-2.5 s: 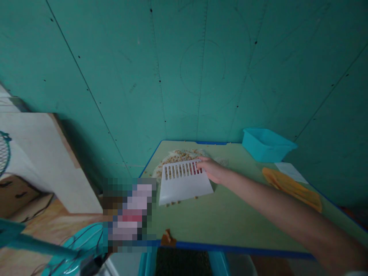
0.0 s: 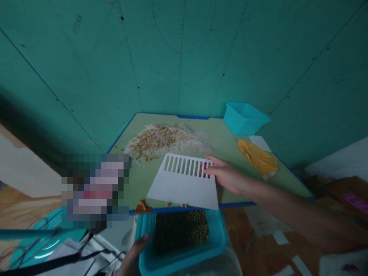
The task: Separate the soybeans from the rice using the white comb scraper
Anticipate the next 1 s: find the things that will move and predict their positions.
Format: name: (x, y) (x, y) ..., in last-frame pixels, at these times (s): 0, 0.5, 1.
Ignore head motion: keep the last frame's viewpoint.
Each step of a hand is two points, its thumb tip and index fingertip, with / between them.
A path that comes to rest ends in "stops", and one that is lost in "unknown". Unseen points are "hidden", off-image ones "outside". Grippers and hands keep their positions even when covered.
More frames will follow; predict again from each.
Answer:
white slotted comb scraper: (184, 182) (189, 195) (199, 162)
teal tub containing beans: hidden (181, 241) (172, 243)
right hand: (203, 174)/(201, 166) (207, 184)/(204, 177) (217, 156)/(217, 150)

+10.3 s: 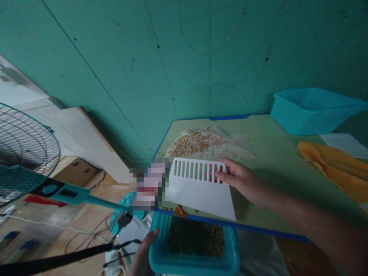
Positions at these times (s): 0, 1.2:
teal tub containing beans: (195, 243) (186, 244)
left hand: (161, 229)/(167, 223) (153, 234)/(158, 227)

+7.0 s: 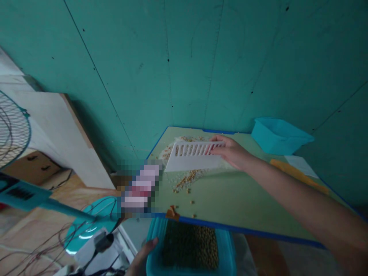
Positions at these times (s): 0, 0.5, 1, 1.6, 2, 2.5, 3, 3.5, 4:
white slotted comb scraper: (194, 156) (196, 176) (199, 181) (202, 184) (207, 190) (218, 197) (247, 171) (263, 200) (250, 219)
teal tub containing beans: hidden (192, 252) (194, 254) (195, 254) (197, 254) (199, 254) (205, 254) (218, 256) (219, 259)
right hand: (210, 153)/(210, 145) (211, 174)/(209, 168) (215, 177)/(213, 172) (219, 180)/(217, 176) (223, 183)/(222, 180) (232, 186)/(235, 186) (263, 167)/(264, 160) (280, 191)/(280, 188) (271, 209)/(271, 205)

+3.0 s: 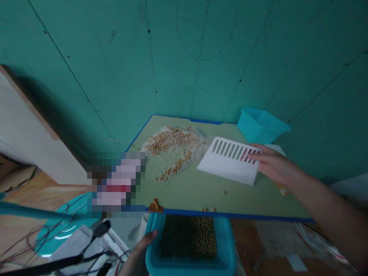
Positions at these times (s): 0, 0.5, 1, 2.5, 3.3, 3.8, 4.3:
white slotted comb scraper: (231, 160) (244, 187) (233, 206) (194, 157) (193, 162) (193, 165) (191, 170)
teal tub containing beans: (190, 242) (203, 241) (203, 245) (177, 242) (178, 242) (179, 243) hidden
left hand: (157, 229)/(165, 222) (171, 223)/(177, 213) (173, 227)/(178, 218) (147, 230)/(151, 220) (146, 233)/(149, 222) (145, 235)/(151, 224) unknown
right hand: (246, 156)/(247, 150) (260, 178)/(260, 175) (252, 195)/(252, 192) (206, 147)/(209, 144) (205, 152)/(207, 146) (204, 154)/(206, 148) (202, 157)/(203, 151)

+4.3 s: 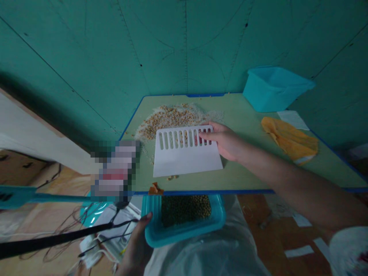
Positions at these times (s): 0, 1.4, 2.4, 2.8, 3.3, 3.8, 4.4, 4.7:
white slotted comb scraper: (187, 151) (194, 140) (190, 153) (191, 157) (193, 161) (194, 165) (194, 169) (194, 140)
right hand: (197, 136)/(198, 129) (209, 129)/(209, 121) (201, 138)/(201, 130) (201, 140)/(201, 132) (202, 142)/(201, 135) (205, 147)/(201, 140) (205, 149)/(200, 142) (205, 124)/(208, 119)

